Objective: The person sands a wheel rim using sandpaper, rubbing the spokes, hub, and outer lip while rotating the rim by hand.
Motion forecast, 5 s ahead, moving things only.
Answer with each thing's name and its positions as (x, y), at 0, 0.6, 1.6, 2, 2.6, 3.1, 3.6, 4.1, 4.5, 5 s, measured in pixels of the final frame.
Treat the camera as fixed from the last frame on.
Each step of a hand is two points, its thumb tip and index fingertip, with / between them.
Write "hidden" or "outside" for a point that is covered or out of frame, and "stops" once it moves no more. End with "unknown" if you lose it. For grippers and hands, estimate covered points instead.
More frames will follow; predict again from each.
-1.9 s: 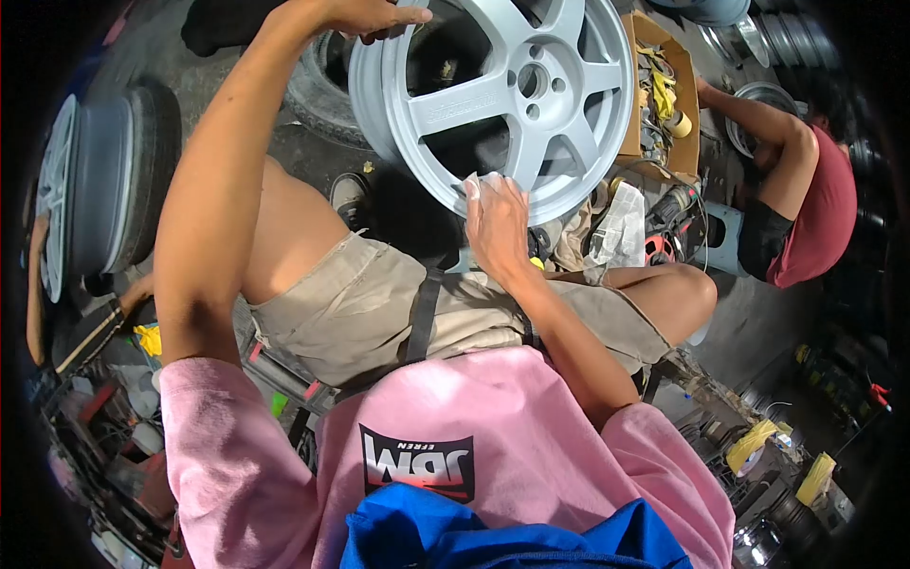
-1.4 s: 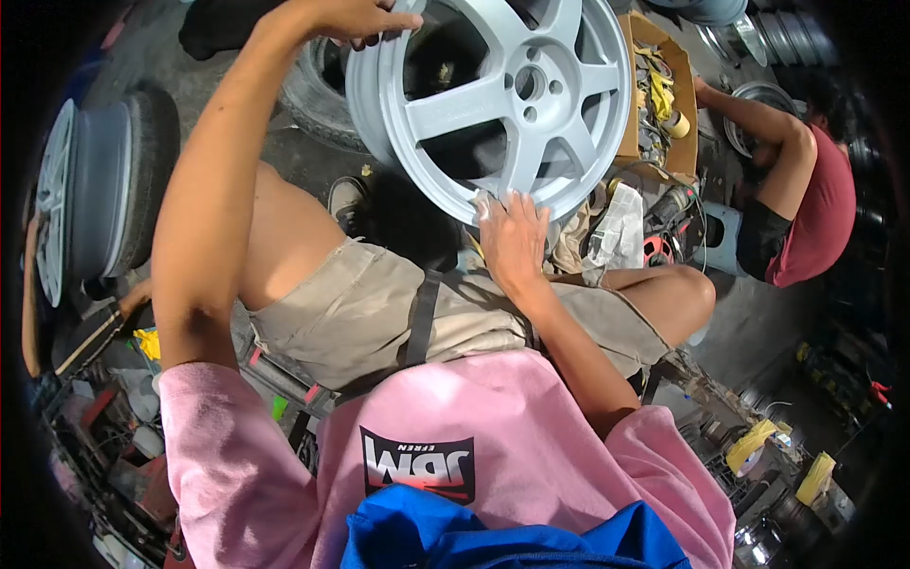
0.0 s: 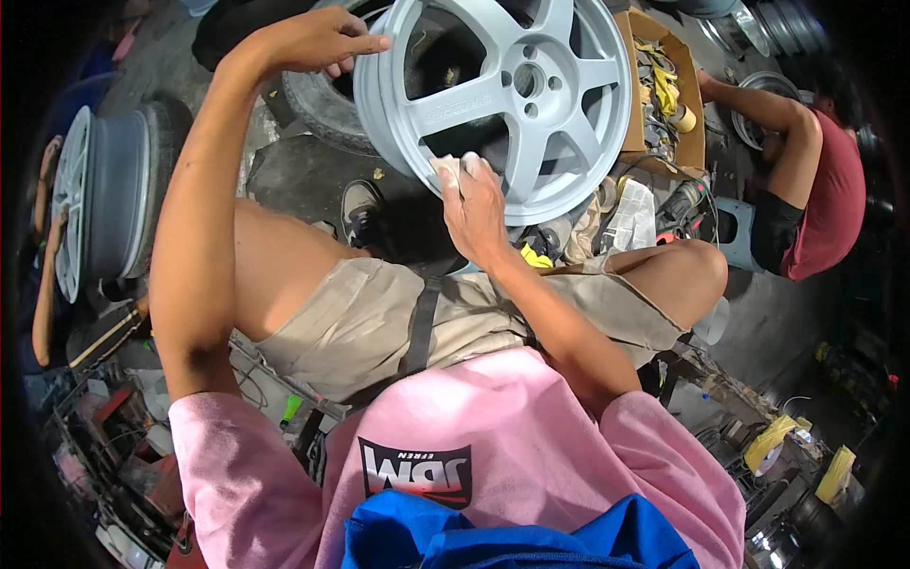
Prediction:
small folded piece of sandpaper: (446, 169) (436, 139) (437, 147) (486, 200) (493, 204) (499, 206) (558, 199) (537, 210) (624, 140) hidden
left hand: (387, 47)/(357, 56) (394, 55)/(366, 62) (435, 79)/(400, 82) (427, 137)/(405, 135) (428, 163)/(420, 155) (442, 182)/(440, 178) (455, 222)/(448, 204) (459, 213)/(447, 207) (432, 100)/(411, 101) (438, 161)/(426, 171)
right hand: (447, 170)/(442, 172) (430, 149)/(429, 156) (433, 156)/(435, 159) (480, 210)/(484, 204) (440, 167)/(439, 164) (506, 208)/(512, 208) (558, 200)/(562, 204) (536, 213)/(546, 218) (626, 128)/(616, 141) (589, 108)/(582, 132)

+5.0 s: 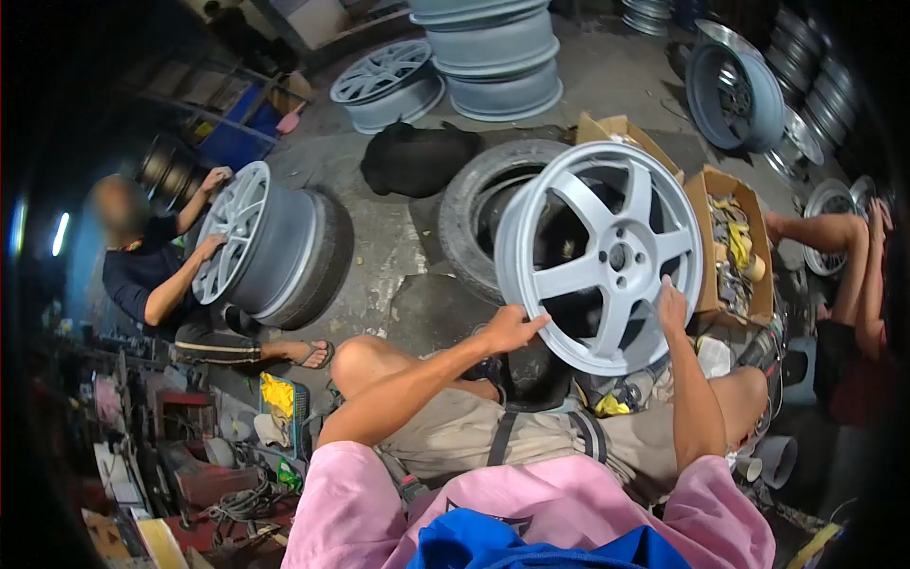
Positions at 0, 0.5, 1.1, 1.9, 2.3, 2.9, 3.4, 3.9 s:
small folded piece of sandpaper: hidden hidden (628, 337) (580, 325) (571, 321) (607, 355) (585, 331) (578, 323)
left hand: (548, 317)/(540, 324) (542, 234)/(522, 236) (549, 206)/(535, 183) (573, 176)/(551, 163) (566, 173)/(548, 173) (566, 178)/(551, 181) (566, 176)/(549, 177) (566, 176)/(553, 167)
right hand: (665, 276)/(662, 297) (652, 301)/(640, 319) (628, 337)/(627, 330) (573, 334)/(574, 332) (569, 324)/(564, 326) (608, 351)/(612, 356) (585, 328)/(581, 333) (571, 331)/(573, 329)

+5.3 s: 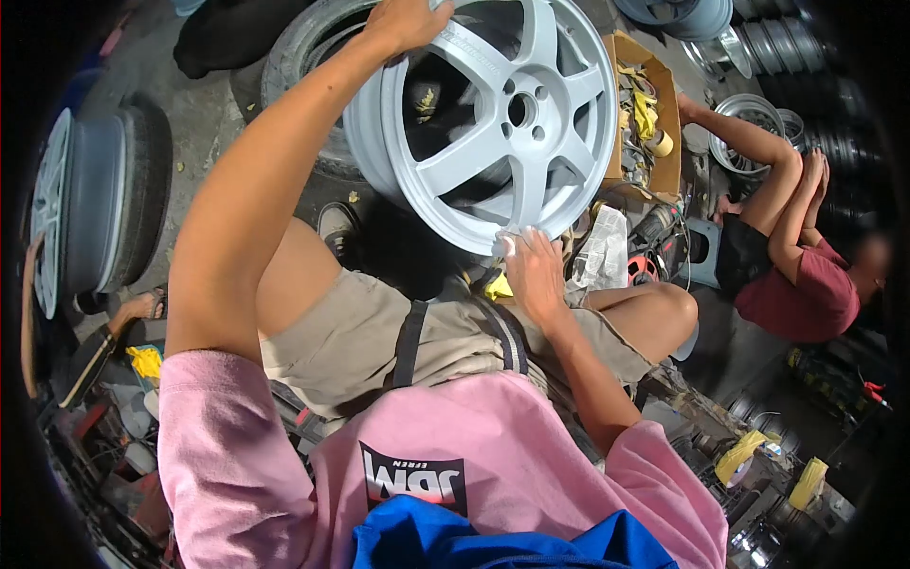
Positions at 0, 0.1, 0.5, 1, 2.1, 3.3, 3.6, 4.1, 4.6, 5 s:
small folded piece of sandpaper: (505, 243) (504, 240) (504, 241) (500, 239) (457, 207) (429, 179) (485, 238) (454, 201) (478, 203) (472, 201)
right hand: (509, 251)/(513, 242) (504, 245)/(509, 235) (504, 242)/(507, 243) (501, 236)/(508, 237) (456, 226)/(455, 219) (429, 182)/(431, 187) (485, 244)/(479, 230) (457, 209)/(459, 211) (476, 200)/(459, 206) (476, 199)/(457, 201)

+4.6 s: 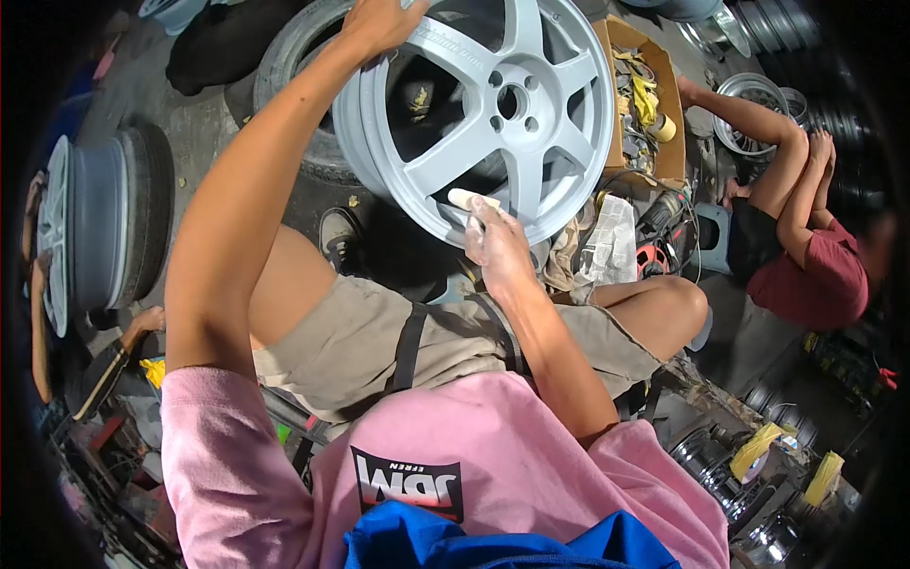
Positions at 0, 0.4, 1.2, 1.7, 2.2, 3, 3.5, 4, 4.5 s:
small folded piece of sandpaper: (469, 201) (463, 199) (514, 240) (566, 231) (544, 228) (555, 188) (508, 208) (499, 204) (512, 185)
left hand: (421, 7)/(401, 10) (423, 2)/(398, 8) (418, 2)/(393, 3) outside (378, 3)/(358, 16) (399, 165)/(376, 176) (372, 107)/(350, 121) (640, 478)/(652, 453) (634, 461)/(655, 449)
right hand: (467, 198)/(450, 205) (467, 197)/(449, 200) (516, 244)/(512, 233) (565, 242)/(570, 242) (545, 231)/(548, 234) (559, 174)/(553, 189) (513, 172)/(498, 198) (508, 166)/(496, 198) (505, 182)/(505, 192)

